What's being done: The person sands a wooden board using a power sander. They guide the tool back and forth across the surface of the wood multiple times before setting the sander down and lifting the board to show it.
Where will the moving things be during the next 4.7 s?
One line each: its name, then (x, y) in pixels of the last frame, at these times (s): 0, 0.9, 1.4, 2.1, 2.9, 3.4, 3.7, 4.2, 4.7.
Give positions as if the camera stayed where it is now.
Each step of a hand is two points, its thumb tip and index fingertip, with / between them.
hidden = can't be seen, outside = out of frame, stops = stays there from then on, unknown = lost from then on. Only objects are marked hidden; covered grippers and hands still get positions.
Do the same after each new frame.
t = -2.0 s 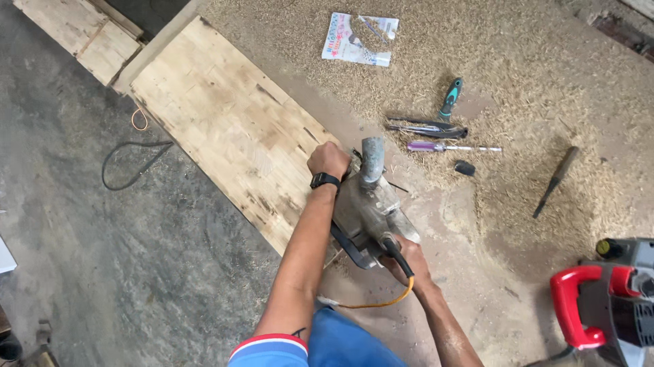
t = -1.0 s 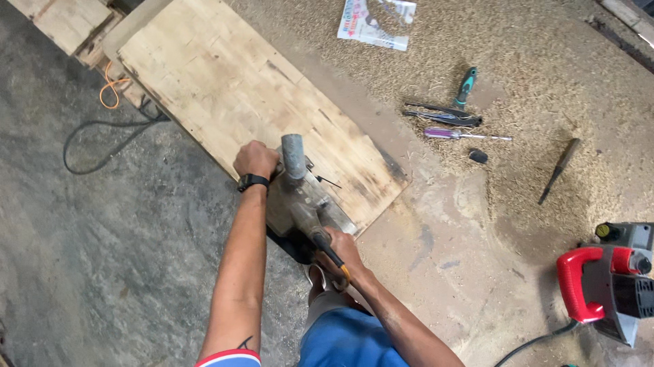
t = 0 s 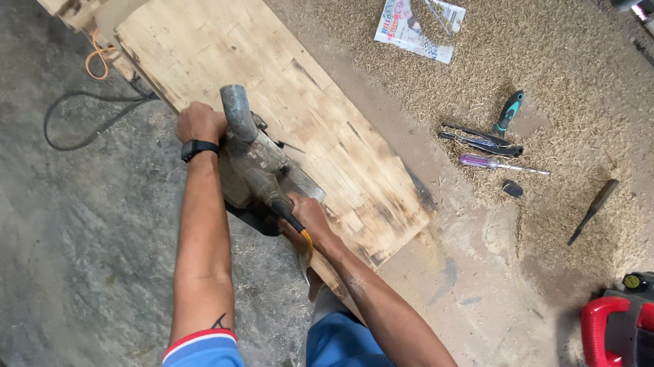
gray power belt sander: (257, 169) (318, 251) (323, 260) (260, 204) (285, 162) (337, 134) (358, 127) (371, 136) (349, 164)
left hand: (209, 113)/(218, 122) (280, 195)/(281, 194) (281, 207)/(280, 205) (217, 151)/(222, 152) (247, 105)/(246, 107) (312, 73)/(303, 71) (337, 64)/(329, 66) (355, 74)/(346, 74) (323, 98)/(319, 98)
right hand: (277, 223)/(282, 203) (336, 305)/(339, 288) (342, 313)/(343, 296) (280, 254)/(287, 228) (317, 197)/(307, 193) (349, 190)/(352, 179) (365, 182)/(373, 173) (375, 192)/(383, 186) (354, 214)/(360, 207)

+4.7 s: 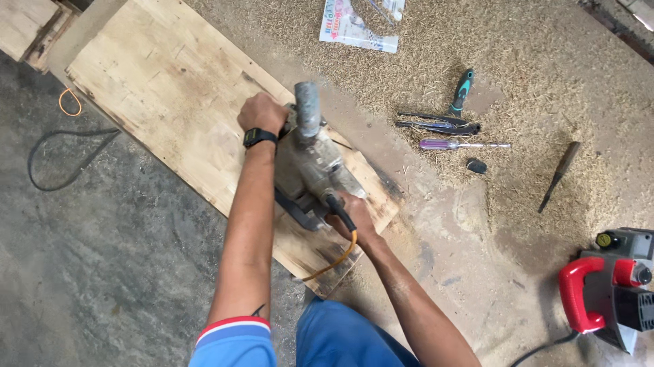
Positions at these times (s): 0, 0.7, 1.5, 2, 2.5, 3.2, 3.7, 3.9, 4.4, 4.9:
gray power belt sander: (312, 168) (275, 209) (251, 235) (283, 200) (318, 159) (373, 162) (395, 197) (400, 207) (385, 222) (356, 240)
left hand: (274, 108)/(271, 109) (234, 157)/(236, 160) (203, 187)/(211, 196) (239, 152)/(242, 153) (279, 103)/(281, 105) (340, 104)/(335, 108) (365, 134)/(359, 137) (373, 143)/(368, 148) (360, 160)/(355, 162) (325, 181)/(324, 184)
right hand: (325, 217)/(330, 209) (295, 253)/(299, 238) (276, 280)/(280, 253) (304, 245)/(306, 230) (334, 212)/(337, 199) (390, 217)/(394, 209) (408, 247)/(417, 240) (410, 258)/(422, 251) (396, 273)/(403, 265) (373, 290)/(375, 281)

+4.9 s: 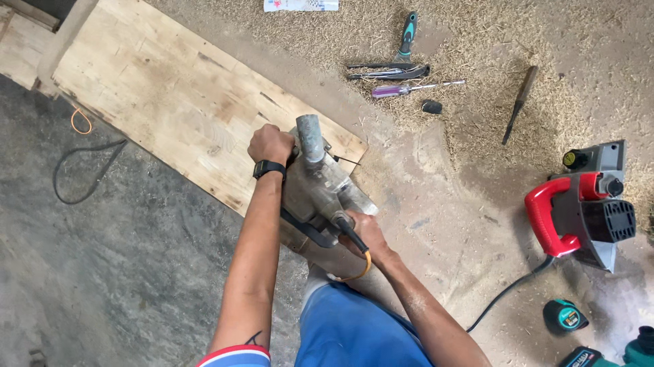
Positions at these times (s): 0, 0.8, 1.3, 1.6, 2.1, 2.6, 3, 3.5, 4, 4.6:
gray power belt sander: (319, 190) (292, 226) (271, 234) (261, 232) (247, 207) (264, 180) (293, 159) (322, 141) (343, 137) (328, 164)
left hand: (281, 137)/(283, 141) (251, 177)/(255, 181) (223, 192)/(228, 192) (212, 190)/(217, 191) (194, 170)/(201, 170) (217, 140)/(220, 141) (247, 116)/(245, 116) (285, 93)/(278, 95) (302, 86)/(299, 89) (288, 112)/(286, 114)
right hand: (341, 235)/(343, 227) (317, 269)/(321, 257) (298, 281)/(300, 259) (291, 276)/(293, 256) (279, 250)/(280, 234) (292, 226)/(293, 211) (317, 200)/(316, 195) (350, 190)/(352, 183) (363, 187)/(370, 177) (349, 212)/(348, 205)

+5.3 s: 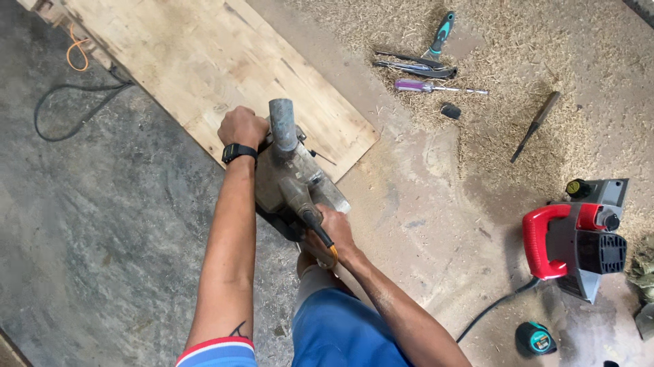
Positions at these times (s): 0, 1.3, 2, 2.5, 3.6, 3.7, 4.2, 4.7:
gray power belt sander: (291, 181) (286, 189) (336, 151) (371, 130) (345, 152) (337, 157) (303, 185) (278, 204)
left hand: (253, 120)/(258, 124) (249, 132)/(253, 133) (312, 90)/(300, 92) (343, 67)/(337, 68) (318, 87)/(316, 91) (309, 94)/(308, 97) (267, 124)/(271, 131) (237, 149)/(243, 151)
right hand: (307, 226)/(312, 215) (308, 230)/(308, 224) (353, 197)/(353, 196) (380, 185)/(392, 178) (355, 206)/(356, 195) (348, 208)/(349, 198) (318, 231)/(323, 220) (296, 246)/(300, 236)

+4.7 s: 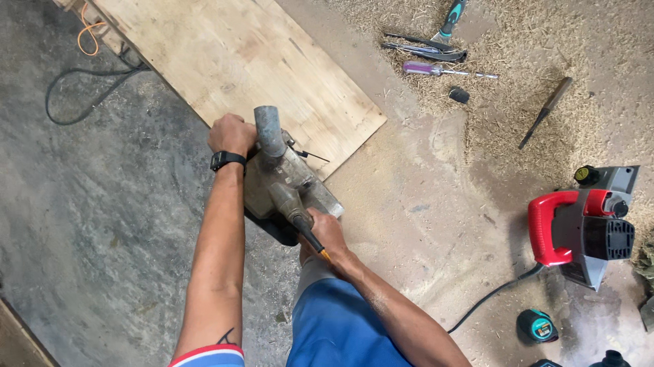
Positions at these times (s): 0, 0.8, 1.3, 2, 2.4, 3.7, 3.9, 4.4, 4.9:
gray power belt sander: (282, 186) (266, 174) (294, 144) (352, 108) (368, 106) (290, 162) (284, 168) (241, 137) (198, 98)
left hand: (242, 129)/(248, 132) (219, 117)/(231, 125) (255, 83)/(260, 88) (333, 46)/(324, 50) (345, 44)/(339, 49) (252, 101)/(257, 106) (246, 110)/(249, 114) (198, 82)/(201, 85) (147, 40)/(158, 47)
right hand: (299, 228)/(302, 219) (288, 215)/(290, 208) (308, 189)/(312, 181) (361, 160)/(363, 152) (374, 163)/(380, 154) (304, 209)/(308, 194) (301, 216)/(304, 198) (260, 182)/(265, 162) (219, 138)/(221, 133)

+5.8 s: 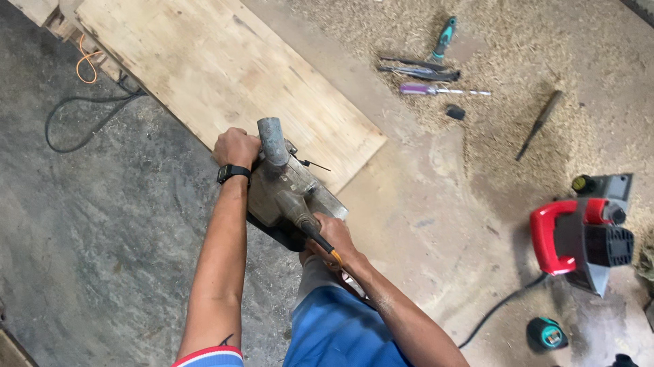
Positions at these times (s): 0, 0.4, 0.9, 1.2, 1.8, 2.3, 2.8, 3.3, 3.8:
gray power belt sander: (286, 194) (311, 203) (335, 171) (353, 153) (391, 136) (374, 158) (333, 188) (303, 213) (282, 222)
left hand: (248, 142)/(253, 145) (274, 147)/(277, 150) (299, 115)/(302, 118) (323, 97)/(319, 99) (364, 78)/(359, 80) (350, 95)/(347, 99) (301, 129)/(303, 132) (266, 158)/(269, 160) (248, 170)/(252, 171)
right hand: (306, 241)/(311, 226) (331, 246)/(333, 233) (352, 219)/(355, 214) (367, 206)/(368, 198) (400, 191)/(408, 182) (383, 213)/(387, 204) (349, 234)/(351, 224) (319, 261)/(322, 249) (297, 271)/(306, 252)

